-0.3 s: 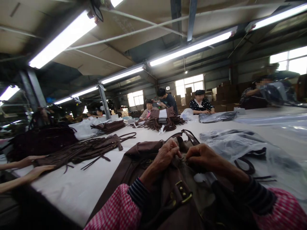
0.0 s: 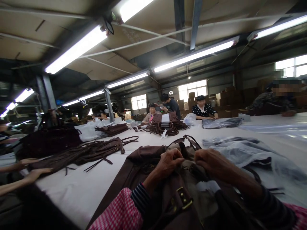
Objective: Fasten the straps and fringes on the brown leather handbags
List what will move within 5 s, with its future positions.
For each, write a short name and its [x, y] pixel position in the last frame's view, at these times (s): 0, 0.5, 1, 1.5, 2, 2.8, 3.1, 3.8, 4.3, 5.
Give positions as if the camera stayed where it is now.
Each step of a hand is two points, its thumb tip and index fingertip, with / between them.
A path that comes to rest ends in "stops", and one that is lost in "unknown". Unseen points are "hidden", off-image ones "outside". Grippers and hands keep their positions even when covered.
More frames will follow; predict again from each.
brown leather handbag with brass buckles: [170, 192] [171, 187] [170, 189] [170, 191] [169, 193] [169, 192] [170, 192] [170, 193] [172, 202] [173, 201]
left hand: [185, 160]/[182, 161] [183, 164]/[184, 164] [187, 165]/[185, 165] [186, 164]/[186, 164] [186, 165]/[186, 165] [185, 165]/[186, 164] [185, 165]/[186, 164] [185, 167]/[187, 168] [185, 169]/[187, 171] [185, 165]/[186, 167]
right hand: [200, 162]/[200, 165] [186, 154]/[191, 158] [184, 157]/[187, 162] [181, 161]/[185, 166] [184, 160]/[186, 165] [184, 160]/[186, 165] [183, 160]/[187, 166] [186, 165]/[189, 169] [189, 171]/[192, 175] [190, 166]/[190, 169]

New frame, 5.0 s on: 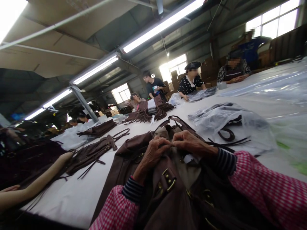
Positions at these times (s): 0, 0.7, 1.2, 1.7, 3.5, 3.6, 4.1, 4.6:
brown leather handbag with brass buckles: [163, 180] [164, 180] [163, 179] [166, 178] [167, 182] [170, 180] [169, 176] [174, 177]
left hand: [171, 146]/[172, 146] [170, 144]/[170, 146] [170, 145]/[171, 145] [168, 144]/[172, 144] [172, 141]/[173, 132] [176, 143]/[174, 132] [178, 136]/[179, 138] [178, 123]/[176, 126]
right hand: [174, 145]/[175, 148] [171, 142]/[174, 146] [171, 142]/[174, 146] [187, 137]/[191, 138] [169, 140]/[169, 136] [175, 132]/[176, 128] [180, 129]/[181, 130] [182, 131]/[183, 132]

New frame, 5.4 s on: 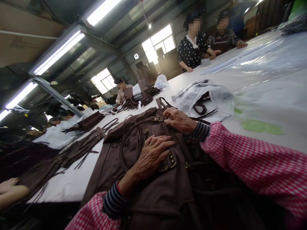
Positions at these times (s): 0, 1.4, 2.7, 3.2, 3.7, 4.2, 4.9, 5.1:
brown leather handbag with brass buckles: [153, 166] [150, 162] [148, 162] [151, 154] [146, 147] [152, 145] [151, 143] [150, 144]
left hand: [169, 151]/[175, 144] [186, 216]/[184, 202] unknown
right hand: [166, 121]/[165, 117] [189, 170]/[191, 171] [173, 124]/[174, 124] [168, 111]/[168, 111] [168, 112]/[167, 113] [168, 111]/[167, 112] [166, 108]/[165, 109] [167, 111]/[165, 112]

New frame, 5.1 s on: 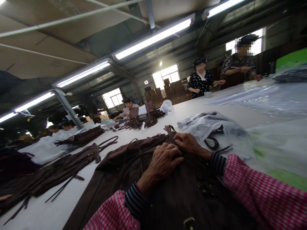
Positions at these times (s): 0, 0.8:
brown leather handbag with brass buckles: [154, 182] [161, 183]
left hand: [185, 161]/[182, 158] [171, 133]/[166, 128]

